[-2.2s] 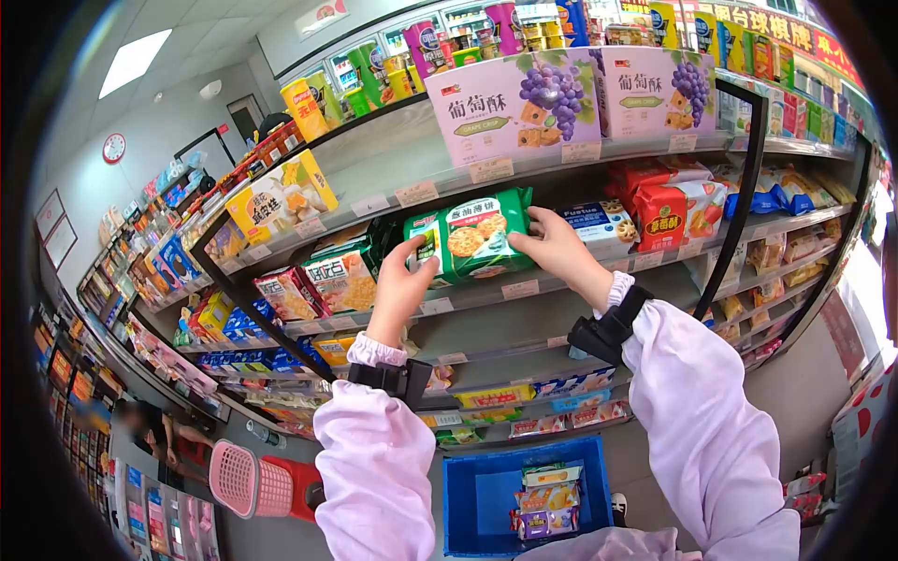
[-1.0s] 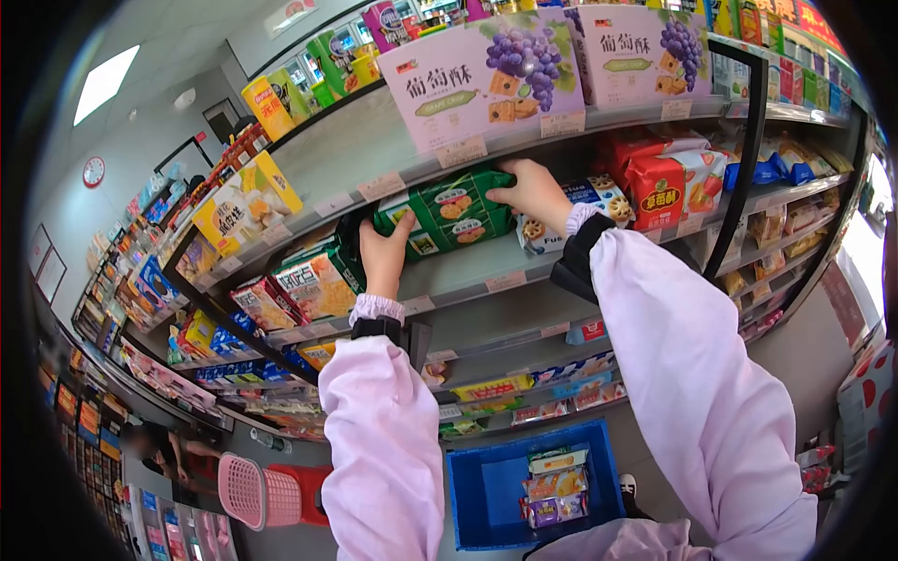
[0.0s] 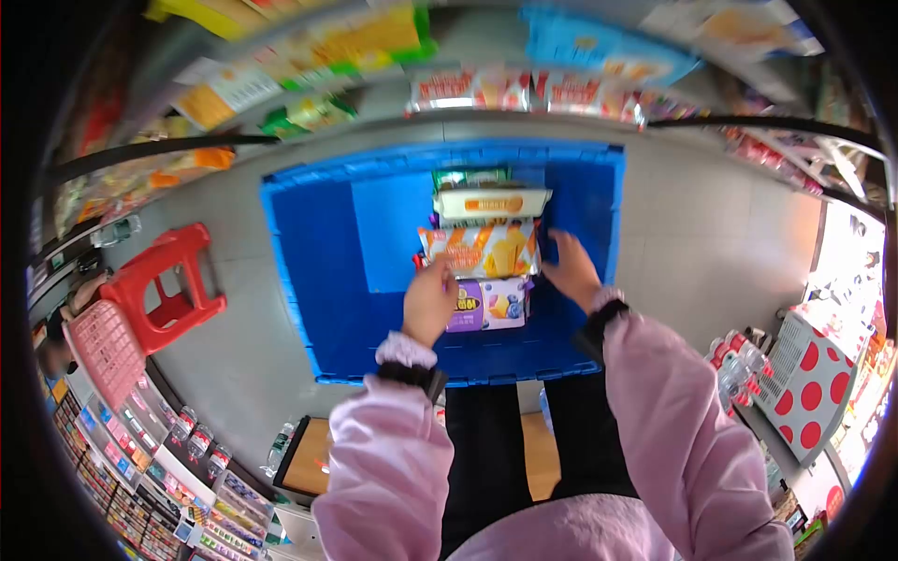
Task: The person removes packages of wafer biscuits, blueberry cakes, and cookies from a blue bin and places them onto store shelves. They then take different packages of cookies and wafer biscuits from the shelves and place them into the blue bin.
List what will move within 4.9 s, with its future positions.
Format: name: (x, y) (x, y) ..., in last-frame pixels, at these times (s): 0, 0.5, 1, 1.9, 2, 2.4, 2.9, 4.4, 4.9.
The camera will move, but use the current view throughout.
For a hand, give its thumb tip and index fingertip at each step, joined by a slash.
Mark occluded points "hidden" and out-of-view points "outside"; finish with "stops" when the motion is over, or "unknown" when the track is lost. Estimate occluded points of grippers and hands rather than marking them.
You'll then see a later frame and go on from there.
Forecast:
yellow digestive biscuit pack: (491, 205) (486, 202) (485, 291) (493, 329) stops
left hand: (451, 279)/(449, 261) (451, 217)/(452, 190) (446, 323)/(444, 295) (442, 193)/(418, 183) (450, 187)/(429, 183) (451, 200)/(444, 188) (458, 210)/(444, 194) unknown
right hand: (543, 262)/(552, 231) (529, 205)/(519, 184) (537, 296)/(529, 276) (490, 193)/(495, 186) (484, 190)/(491, 186) (497, 202)/(506, 187) (506, 207)/(513, 193) unknown

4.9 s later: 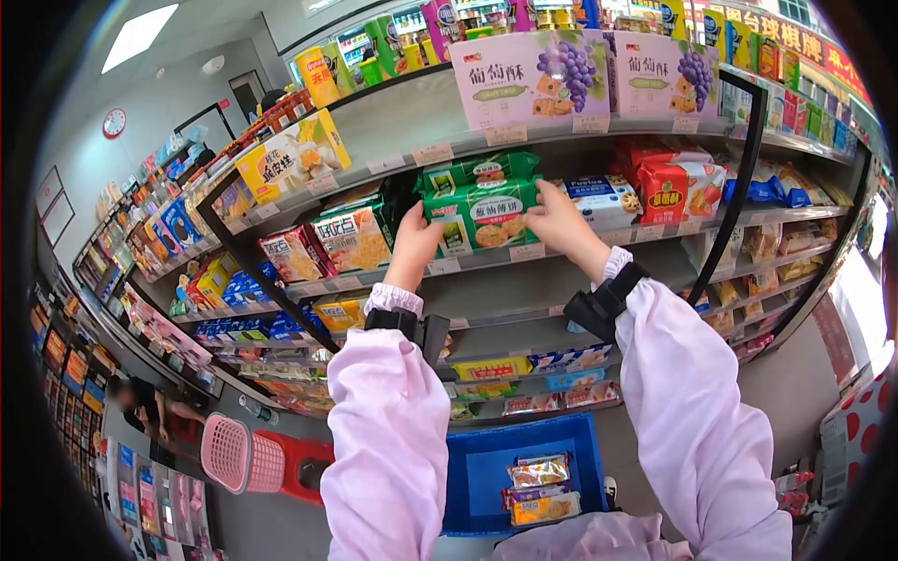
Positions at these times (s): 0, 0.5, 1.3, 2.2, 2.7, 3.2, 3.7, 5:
white blueberry fruit cookie pack: (539, 455) (539, 455) (539, 455) (540, 451) (538, 452) (536, 473) (541, 498) (664, 330)
left hand: (442, 225)/(444, 202) (488, 438)/(491, 429) (503, 496)/(507, 492) (519, 457)/(515, 454) (516, 459)/(515, 455) (503, 496)/(502, 487) (484, 518)/(486, 505) (607, 356)/(600, 345)
right hand: (523, 216)/(536, 180) (578, 428)/(574, 414) (555, 482)/(555, 480) (561, 450)/(563, 448) (560, 453)/(563, 449) (568, 485)/(572, 477) (587, 514)/(593, 504) (707, 351)/(706, 326)

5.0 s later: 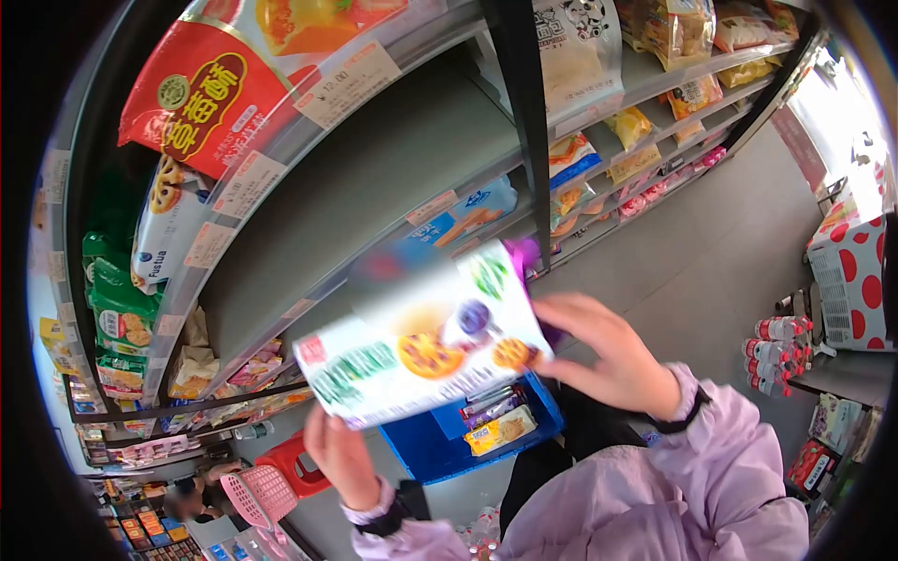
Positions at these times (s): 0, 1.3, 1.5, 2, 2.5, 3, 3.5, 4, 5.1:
white blueberry fruit cookie pack: (421, 341) (389, 176) (390, 169) hidden hidden hidden hidden hidden hidden
white blueberry fruit cookie pack: (476, 386) (476, 386) (476, 386) (476, 386) (485, 384) (490, 385) (489, 392) (447, 429) (382, 185)
left hand: (334, 418)/(327, 390) (314, 221)/(318, 202) (308, 209)/(301, 188) (443, 442)/(442, 434) (463, 396)/(460, 397) (467, 387)/(466, 396) (463, 391)/(461, 398) (420, 451)/(421, 448) (295, 263)/(295, 251)
right hand: (544, 369)/(533, 306) (469, 145)/(463, 124) (459, 130)/(441, 103) (510, 413)/(501, 398) (498, 381)/(505, 377) (499, 367)/(512, 372) (500, 375)/(511, 374) (478, 415)/(482, 409) (480, 152)/(475, 110)

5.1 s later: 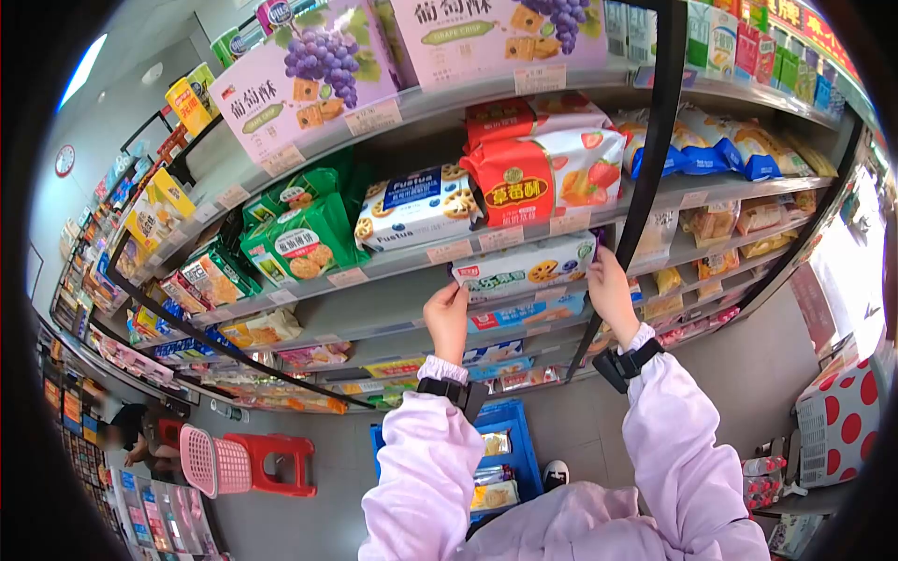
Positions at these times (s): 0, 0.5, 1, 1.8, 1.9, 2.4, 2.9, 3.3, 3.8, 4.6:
yellow digestive biscuit pack: (494, 496) (494, 496) (494, 496) (494, 496) (494, 496) (494, 496) (480, 492) (477, 491) (452, 469) (442, 459)
purple blueberry cake pack: (483, 481) (483, 481) (483, 481) (483, 481) (483, 481) (483, 481) (483, 481) (480, 480) (452, 455) (438, 445)
left hand: (465, 288)/(464, 281) (474, 317)/(457, 297) (469, 490)/(471, 486) (450, 474)/(444, 471) (453, 476)/(444, 478) (451, 478)/(454, 486) (447, 485)/(458, 490) (447, 479)/(458, 482) (416, 460)/(429, 462) (409, 453)/(419, 456)
right hand: (592, 271)/(596, 248) (592, 308)/(606, 272) (525, 476)/(524, 466) (503, 464)/(508, 462) (499, 467)/(508, 463) (503, 468)/(521, 466) (499, 470)/(500, 477) (500, 473)/(497, 479) (467, 455)/(468, 457) (451, 448)/(451, 449)

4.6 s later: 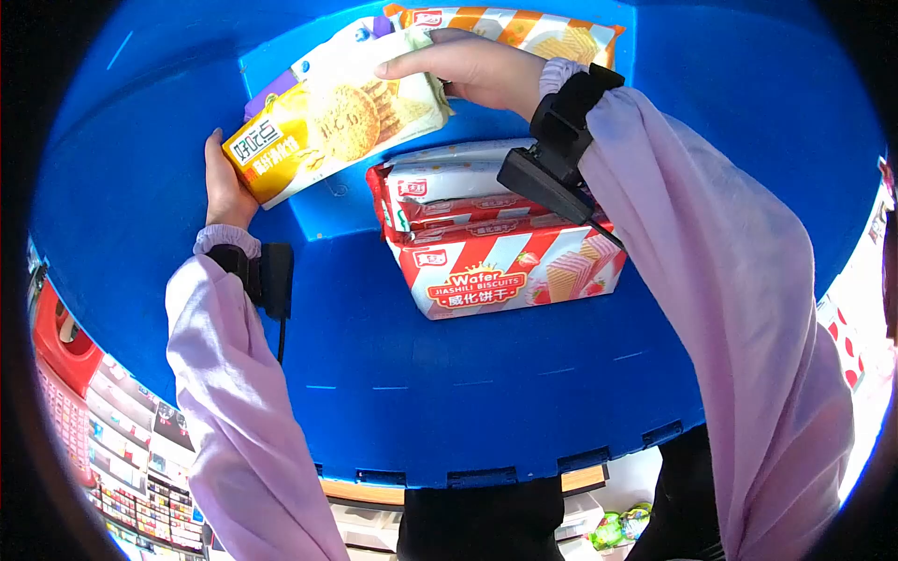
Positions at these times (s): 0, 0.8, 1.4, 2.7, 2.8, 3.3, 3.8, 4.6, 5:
yellow digestive biscuit pack: (337, 123) (375, 139) stops
red striped wafer biscuit packs: (508, 264) (520, 263) (282, 98) (297, 106) stops
left hand: (219, 130)/(259, 122) (453, 276)/(433, 239) (189, 166)/(210, 158) unknown
right hand: (381, 70)/(380, 74) (603, 271)/(591, 241) (359, 70)/(392, 47) unknown

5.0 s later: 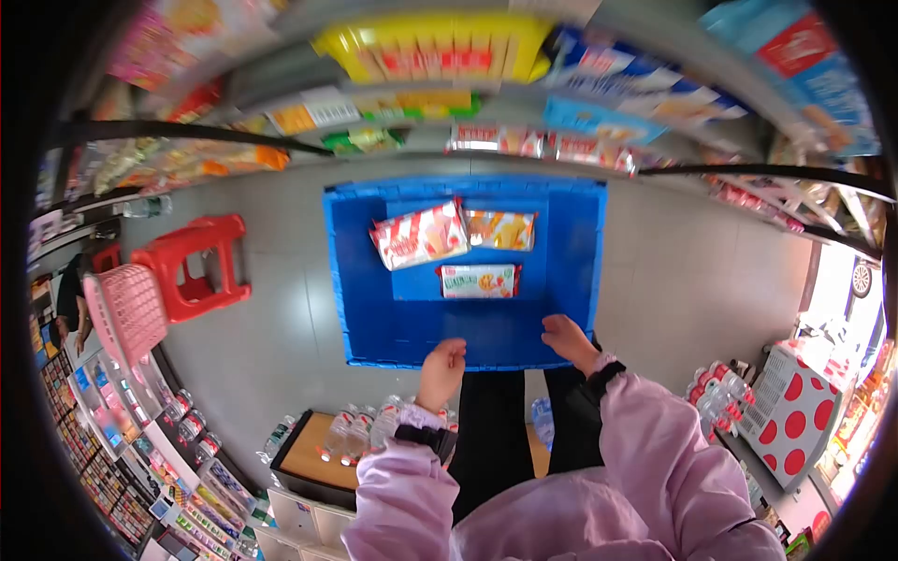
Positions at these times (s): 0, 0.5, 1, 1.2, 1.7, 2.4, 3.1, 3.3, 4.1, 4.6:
white strawberry fruit cookie pack: (478, 280) (477, 281) (479, 291) (489, 299) (578, 264) hidden hidden hidden hidden hidden
left hand: (455, 355)/(462, 342) (448, 282)/(443, 281) (450, 293)/(450, 287) (447, 321)/(442, 302) (355, 466)/(230, 377) unknown
right hand: (542, 335)/(543, 321) (509, 287)/(514, 281) (509, 290)/(510, 282) (533, 308)/(538, 288) (709, 406)/(787, 276) unknown

